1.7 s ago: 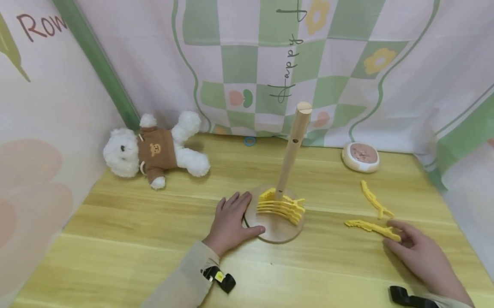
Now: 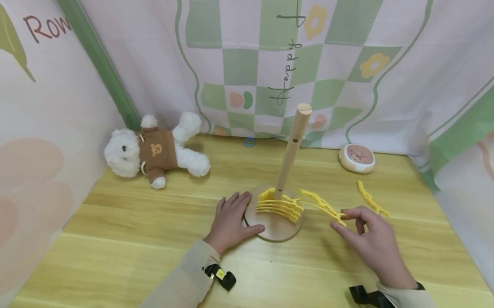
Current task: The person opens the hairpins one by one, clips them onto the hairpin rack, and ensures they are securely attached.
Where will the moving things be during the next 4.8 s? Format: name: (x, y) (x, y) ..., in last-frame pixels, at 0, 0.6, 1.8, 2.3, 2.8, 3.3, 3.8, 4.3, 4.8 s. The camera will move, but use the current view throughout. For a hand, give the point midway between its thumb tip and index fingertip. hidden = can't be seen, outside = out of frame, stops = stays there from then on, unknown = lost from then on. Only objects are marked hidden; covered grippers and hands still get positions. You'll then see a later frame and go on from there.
yellow hair clip: (323, 204) (304, 201) (292, 197) (290, 197) (291, 196) (283, 195) stops
right hand: (346, 220) (328, 213) (316, 210) (315, 209) (314, 208) (308, 204) (306, 201) (317, 200) (352, 203)

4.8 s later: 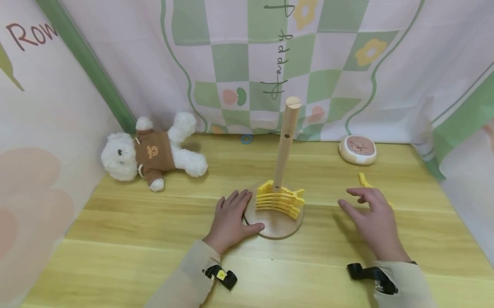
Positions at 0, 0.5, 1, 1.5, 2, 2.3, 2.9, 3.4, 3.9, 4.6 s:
yellow hair clip: (368, 186) (372, 192) (375, 194) (384, 192) (377, 191) (365, 193) (349, 189) (335, 189) (314, 187) (298, 188)
right hand: (353, 197) (380, 197) (393, 203) (409, 202) (396, 204) (392, 201) (375, 198) (364, 197) (344, 199) (327, 199)

